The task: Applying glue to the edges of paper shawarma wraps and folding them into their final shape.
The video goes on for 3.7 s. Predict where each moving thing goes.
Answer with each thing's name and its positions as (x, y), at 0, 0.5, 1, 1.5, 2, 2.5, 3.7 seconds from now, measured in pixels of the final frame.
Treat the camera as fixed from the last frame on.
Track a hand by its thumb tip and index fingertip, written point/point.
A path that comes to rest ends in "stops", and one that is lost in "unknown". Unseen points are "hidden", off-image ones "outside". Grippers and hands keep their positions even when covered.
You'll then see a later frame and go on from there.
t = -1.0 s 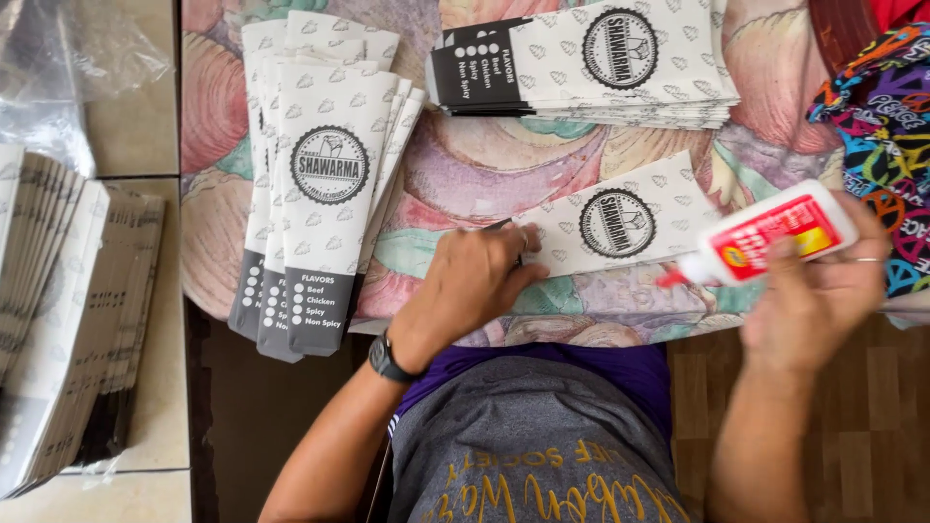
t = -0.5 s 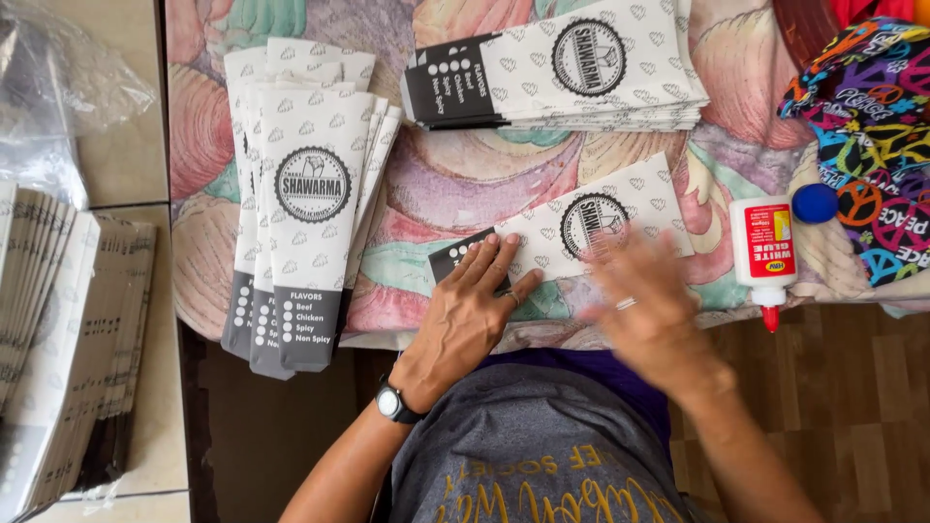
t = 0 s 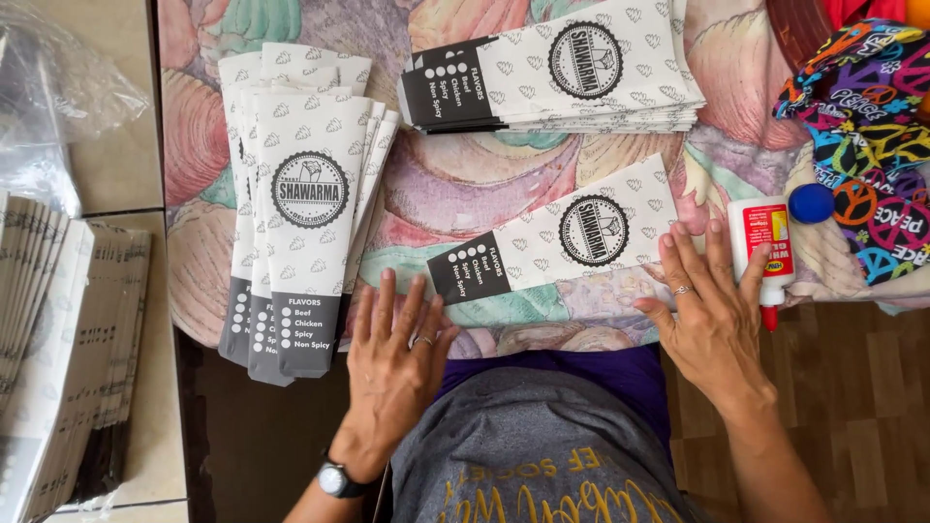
white glue bottle with red nozzle: (761, 247) (761, 247) (761, 247) (758, 261) (722, 253) (781, 246) (762, 241)
black and white paper shawarma wrap: (557, 240) (537, 297) (313, 233) stops
black and white paper shawarma wrap: (549, 68) (549, 68) (559, 210) (558, 230) (562, 227) (557, 231) (554, 234)
left hand: (459, 328)/(444, 287) (507, 327)/(517, 301) (283, 246)/(253, 226) (518, 279)/(519, 249) (508, 241)/(492, 263) (506, 237)/(489, 253) (513, 281)/(510, 266)
right hand: (634, 302)/(663, 238) (645, 135)/(650, 103) (588, 235)/(583, 231) (748, 268)/(771, 251) (693, 258)/(735, 250) (756, 252)/(821, 229) (760, 238)/(812, 206)

